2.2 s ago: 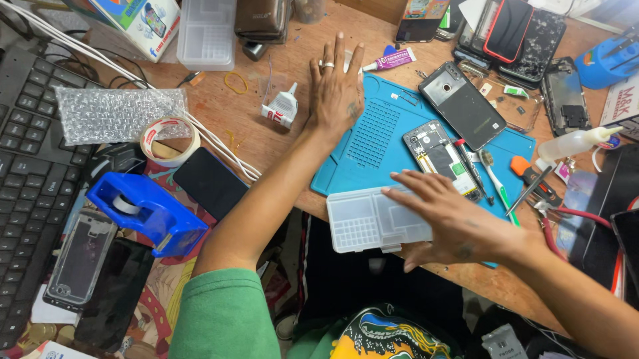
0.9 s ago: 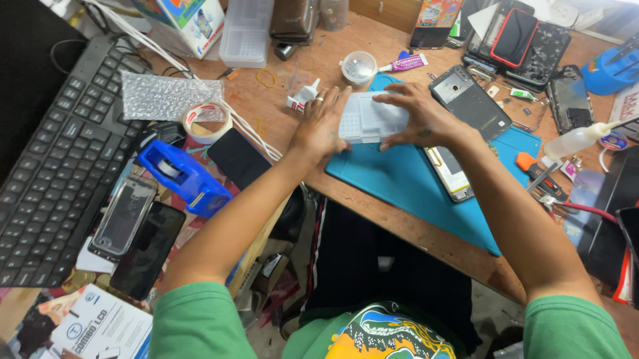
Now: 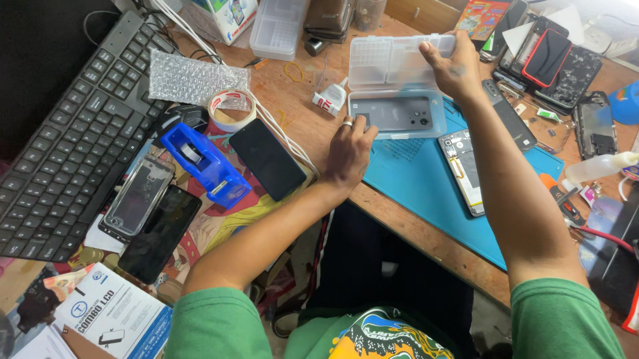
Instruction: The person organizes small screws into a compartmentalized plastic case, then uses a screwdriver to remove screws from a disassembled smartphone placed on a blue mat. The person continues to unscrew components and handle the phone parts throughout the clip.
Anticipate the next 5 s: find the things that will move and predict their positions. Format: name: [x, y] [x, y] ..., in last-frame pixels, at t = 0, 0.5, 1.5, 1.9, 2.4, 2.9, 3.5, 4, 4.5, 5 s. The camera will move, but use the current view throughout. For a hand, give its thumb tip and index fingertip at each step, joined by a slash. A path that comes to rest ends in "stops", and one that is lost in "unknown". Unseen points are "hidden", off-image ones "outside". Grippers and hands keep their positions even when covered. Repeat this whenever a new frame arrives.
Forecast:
disassembled smartphone with exposed battery: [466, 172] [466, 172] [455, 177] [443, 182] stops
left hand: [365, 137]/[370, 137] [382, 141]/[380, 126] [412, 186]/[414, 169] [417, 186]/[412, 155] [415, 185]/[412, 153] [413, 185]/[412, 153] [413, 184]/[412, 152] [409, 183]/[410, 153] [410, 187]/[413, 157] [409, 184]/[410, 160]
right hand: [421, 45]/[443, 38] [466, 121]/[491, 89] [454, 201]/[485, 164] [468, 152]/[481, 133] outside outside outside [526, 127]/[529, 121] [511, 203]/[536, 194] [502, 180]/[516, 181]

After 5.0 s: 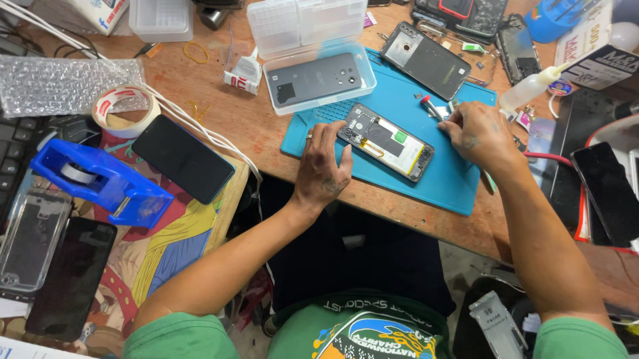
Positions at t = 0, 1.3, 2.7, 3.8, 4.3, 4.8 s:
disassembled smartphone with exposed battery: [385, 143] [385, 143] [376, 146] [354, 139] stops
precision screwdriver with red cap: [435, 113] [578, 97] [521, 123] [445, 96] [422, 86] [411, 87]
left hand: [348, 149]/[342, 123] [472, 157]/[482, 124] [435, 181]/[425, 126] [406, 175]/[391, 126] stops
right hand: [440, 126]/[453, 124] [493, 122]/[568, 81] [446, 129]/[513, 88] [411, 116]/[445, 75] [405, 117]/[437, 76] [398, 120]/[417, 85]

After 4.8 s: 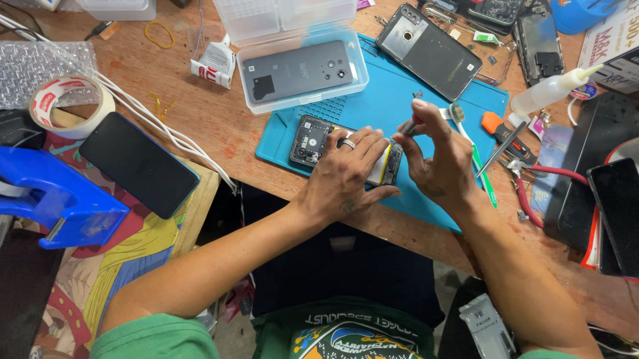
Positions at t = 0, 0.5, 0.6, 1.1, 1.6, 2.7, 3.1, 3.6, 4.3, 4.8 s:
precision screwdriver with red cap: [409, 130] [422, 126] [422, 126] [422, 129] [426, 127] [422, 127] [424, 128] [434, 127] [431, 136] [438, 131]
left hand: [400, 196]/[386, 138] [403, 196]/[387, 139] [401, 196]/[386, 139] [401, 196]/[387, 138] [368, 165]/[387, 133] [368, 163]/[387, 133] [368, 163]/[387, 133] [382, 162]/[387, 135] [385, 159]/[382, 147] [360, 76]/[357, 76]
right hand: [395, 136]/[419, 100] [408, 135]/[437, 98] [412, 138]/[440, 105] [407, 141]/[437, 110] [419, 132]/[447, 98] [403, 142]/[440, 103] [413, 133]/[445, 100] [429, 131]/[461, 101] [423, 139]/[462, 112] [435, 132]/[478, 105]

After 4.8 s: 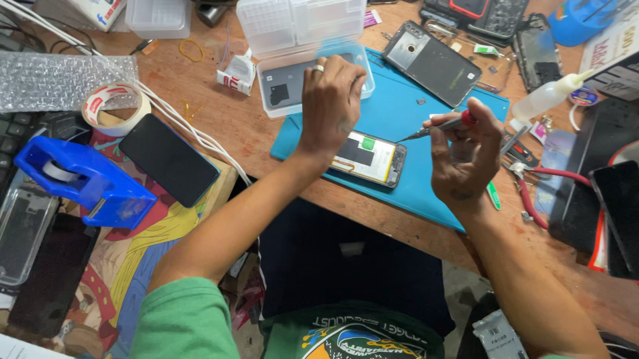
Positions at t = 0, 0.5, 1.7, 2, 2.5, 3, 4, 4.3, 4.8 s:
precision screwdriver with red cap: [436, 129] [440, 127] [422, 132] [415, 134] [420, 131] [416, 133] stops
left hand: [364, 81]/[362, 81] [375, 137]/[377, 117] [392, 182]/[386, 139] stops
right hand: [434, 130]/[471, 103] [433, 131]/[465, 101] [402, 138]/[433, 110] [397, 142]/[423, 111] [405, 137]/[430, 106] [408, 142]/[426, 114] [411, 140]/[428, 115] [410, 139]/[424, 113] [404, 141]/[424, 112]

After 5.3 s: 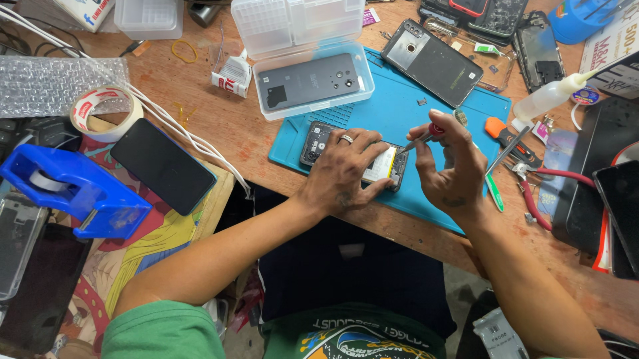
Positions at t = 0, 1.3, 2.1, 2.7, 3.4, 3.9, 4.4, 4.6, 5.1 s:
precision screwdriver with red cap: [419, 141] [431, 135] [439, 136] [445, 134] [428, 135] [416, 139] [422, 138] stops
left hand: [394, 187]/[385, 146] [390, 180]/[386, 141] [368, 116]/[365, 117] [368, 130]/[368, 118] [377, 177]/[377, 151] stops
right hand: [412, 143]/[432, 112] [421, 138]/[450, 109] [428, 140]/[468, 110] [434, 136]/[468, 106] [418, 137]/[446, 109] [409, 143]/[420, 114] [420, 139]/[437, 112] [410, 142]/[431, 116] [416, 141]/[433, 113]

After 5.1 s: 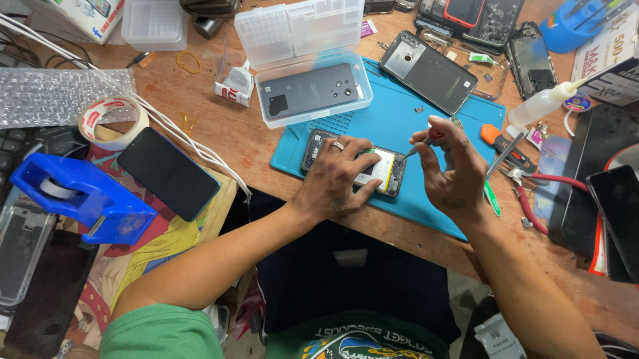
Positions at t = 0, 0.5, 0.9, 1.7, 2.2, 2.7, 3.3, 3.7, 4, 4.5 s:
right hand: [415, 146]/[431, 120] [416, 152]/[434, 124] [414, 153]/[433, 126] [413, 152]/[436, 125] [427, 141]/[450, 109] [427, 143]/[449, 113] [426, 144]/[448, 115] [428, 143]/[451, 115] [427, 143]/[451, 114] [422, 146]/[448, 114]

